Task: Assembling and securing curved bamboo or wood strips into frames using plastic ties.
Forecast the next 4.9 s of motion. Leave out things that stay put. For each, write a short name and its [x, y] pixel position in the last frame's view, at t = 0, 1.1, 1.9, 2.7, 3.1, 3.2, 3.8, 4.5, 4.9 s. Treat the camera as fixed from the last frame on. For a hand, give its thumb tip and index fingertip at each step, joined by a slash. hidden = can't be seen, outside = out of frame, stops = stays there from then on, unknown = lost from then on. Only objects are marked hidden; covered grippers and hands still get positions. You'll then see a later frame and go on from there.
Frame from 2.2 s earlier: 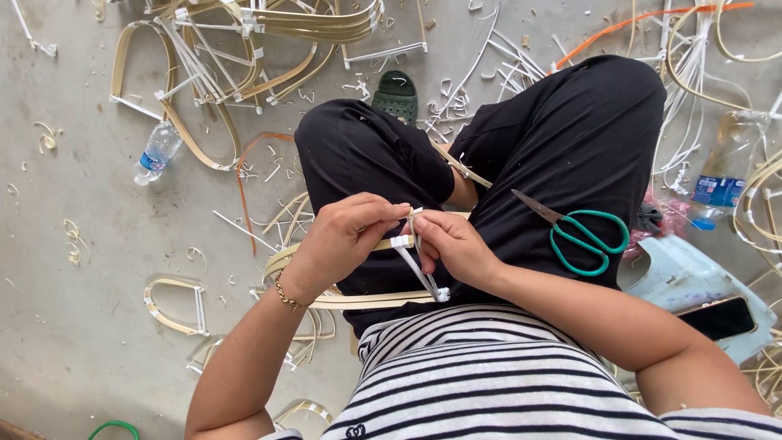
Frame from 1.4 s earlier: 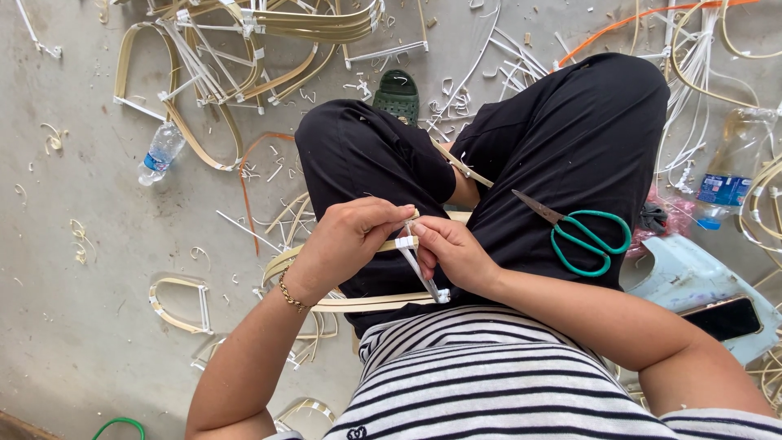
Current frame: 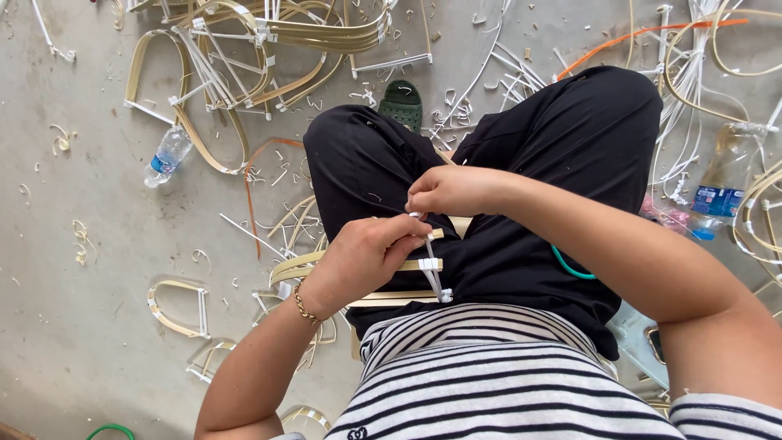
curved bamboo frame with white crossbars: [373, 279] [366, 283] [367, 279] [360, 276] [364, 273] [363, 272] [361, 283] [393, 282] [361, 288]
left hand: [422, 241]/[425, 231] [397, 216]/[401, 210] [404, 228]/[409, 222] [412, 218]/[421, 207] [406, 220]/[408, 222] [403, 222]/[402, 223] [397, 236]/[401, 228] [408, 270]/[407, 255] [408, 245]/[403, 235]
right hand: [413, 204]/[415, 217] [396, 230]/[388, 221] [454, 208]/[450, 229] [437, 235]/[436, 228] [434, 251]/[411, 235] [437, 252]/[409, 236] [432, 258]/[404, 232] [426, 235]/[427, 245] [439, 259]/[427, 249]

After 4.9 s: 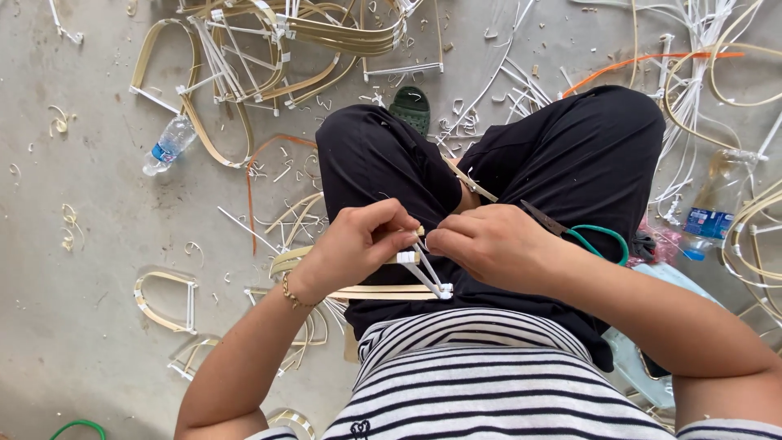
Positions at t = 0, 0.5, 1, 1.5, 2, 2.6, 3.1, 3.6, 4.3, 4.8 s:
curved bamboo frame with white crossbars: [367, 279] [369, 280] [372, 279] [378, 273] [376, 270] [380, 270] [373, 267] [401, 203] [478, 126] [407, 103]
green-handled scissors: [577, 235] [577, 235] [577, 235] [577, 235] [577, 235] [577, 235] [577, 235] [577, 235] [598, 254] [586, 261]
left hand: [415, 238]/[410, 229] [423, 239]/[422, 237] [425, 235]/[418, 229] [426, 236]/[418, 228] [415, 224]/[425, 214] [413, 218]/[427, 203] [410, 210]/[422, 194] [341, 130]/[351, 111] [436, 180]/[436, 160] [481, 239]/[481, 226]
right hand: [445, 254]/[435, 244] [437, 238]/[433, 227] [445, 224]/[436, 212] [439, 229]/[430, 225] [434, 225]/[422, 214] [425, 223]/[429, 223] [435, 221]/[441, 226] [519, 232]/[506, 214] [601, 278]/[619, 229] [553, 286]/[569, 232]

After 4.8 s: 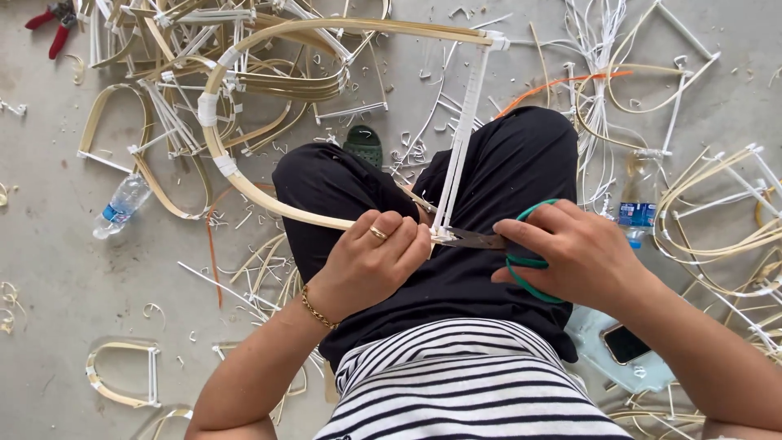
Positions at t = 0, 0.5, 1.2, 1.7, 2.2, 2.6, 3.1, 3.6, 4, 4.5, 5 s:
curved bamboo frame with white crossbars: [342, 128] [328, 131] [394, 243] [359, 279] [334, 295] [337, 296] [377, 270] [307, 176] [338, 231] [398, 294] [350, 257]
red-handled pruning shears: hidden hidden hidden hidden hidden hidden hidden [534, 238] [542, 229] [555, 213] [574, 191]
left hand: [424, 241]/[422, 228] [422, 226]/[422, 214] [330, 143]/[346, 119] [370, 251]/[376, 247] [387, 297]/[386, 287] [392, 297]/[388, 287] [373, 239]/[389, 201] [317, 127]/[327, 131] [398, 192]/[408, 206] [453, 206]/[470, 191] [394, 177]/[416, 167]
right hand: [496, 277]/[500, 227] [512, 250]/[525, 215] [519, 222]/[521, 201] [434, 241]/[431, 255] [405, 291]/[431, 304] [402, 289]/[420, 304] [606, 212]/[605, 208] [537, 265]/[546, 262] [527, 261]/[537, 258] [557, 257]/[562, 246] [610, 196]/[610, 185]

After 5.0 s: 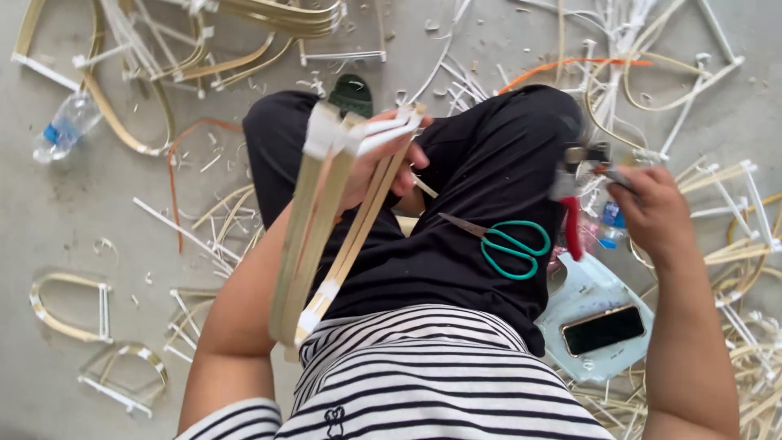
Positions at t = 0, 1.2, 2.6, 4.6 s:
curved bamboo frame with white crossbars: [336, 214] [445, 333] [421, 216] hidden
red-handled pruning shears: [579, 177] [519, 277] [563, 174] hidden
left hand: [399, 129]/[424, 122] [475, 235]/[487, 239] [372, 128]/[378, 81] [189, 59]/[199, 61]
right hand: [615, 187]/[616, 176] [513, 332]/[522, 260] [505, 231]/[510, 202] [600, 152]/[612, 128]

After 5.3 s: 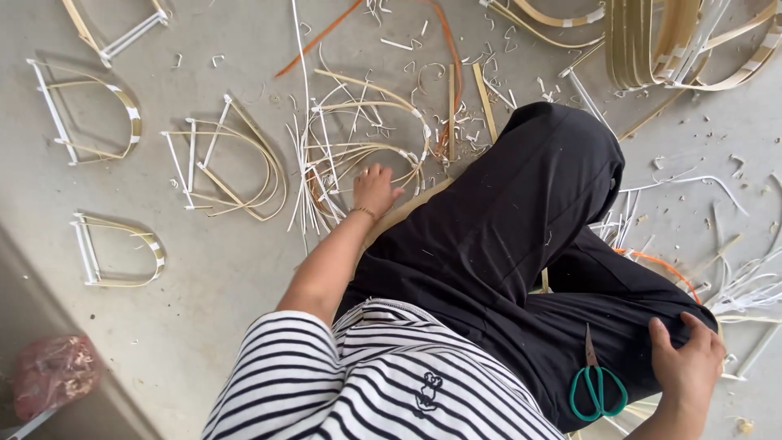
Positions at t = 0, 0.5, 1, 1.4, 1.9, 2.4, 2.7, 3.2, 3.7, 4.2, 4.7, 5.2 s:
single curved bamboo strip: [263, 183] [263, 183] [263, 183] [274, 162] [548, 337] [623, 327] [777, 408] [633, 399] [590, 197] [558, 167] hidden hidden
white plastic tie crossbar: [215, 132] [215, 132] [215, 132] [233, 143] [666, 208] [722, 331] [766, 391] [733, 390] [703, 390] [674, 343] outside [721, 412]
left hand: [405, 193]/[392, 179] [374, 156]/[362, 139] [279, 192]/[278, 186] [268, 164]/[266, 165] [508, 331]/[522, 315] [668, 302]/[665, 287] [684, 410]/[680, 381] [712, 353]/[768, 312] [585, 396]/[608, 360] [568, 331]/[563, 319] [217, 122]/[208, 127] unknown
right hand: [656, 324]/[687, 321] [672, 319]/[705, 314] [678, 317]/[708, 314] [672, 320]/[703, 319] [648, 288]/[628, 265] [684, 355]/[710, 330] [685, 421]/[707, 401] outside outside [609, 409]/[623, 395] outside/[705, 437] [741, 422]/[729, 405]

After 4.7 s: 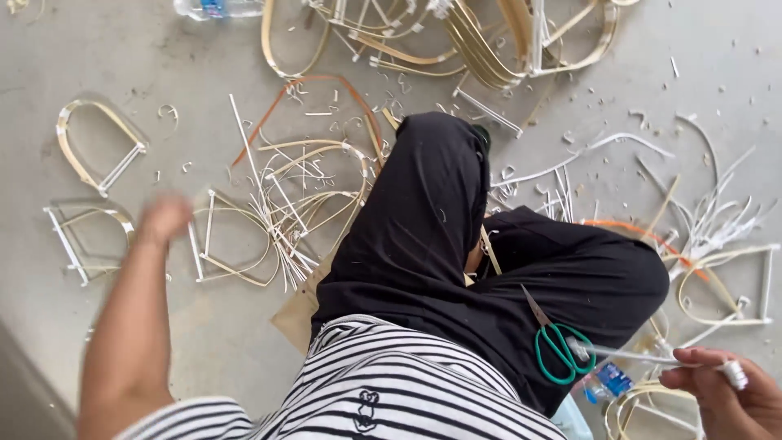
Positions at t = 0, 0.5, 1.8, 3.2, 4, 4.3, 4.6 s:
white plastic tie crossbar: [660, 361] [672, 319] [497, 233] [545, 136] [661, 288] [553, 281] [500, 282]
double-strip bamboo frame with one crossbar: hidden hidden [528, 42] [464, 206] [412, 197] [453, 225] [459, 223]
right hand: [702, 367]/[690, 357] [710, 330]/[697, 317] [488, 226]/[495, 189] [555, 146]/[545, 117] [679, 270]/[669, 263] [582, 265]/[563, 272] [526, 259]/[514, 269]

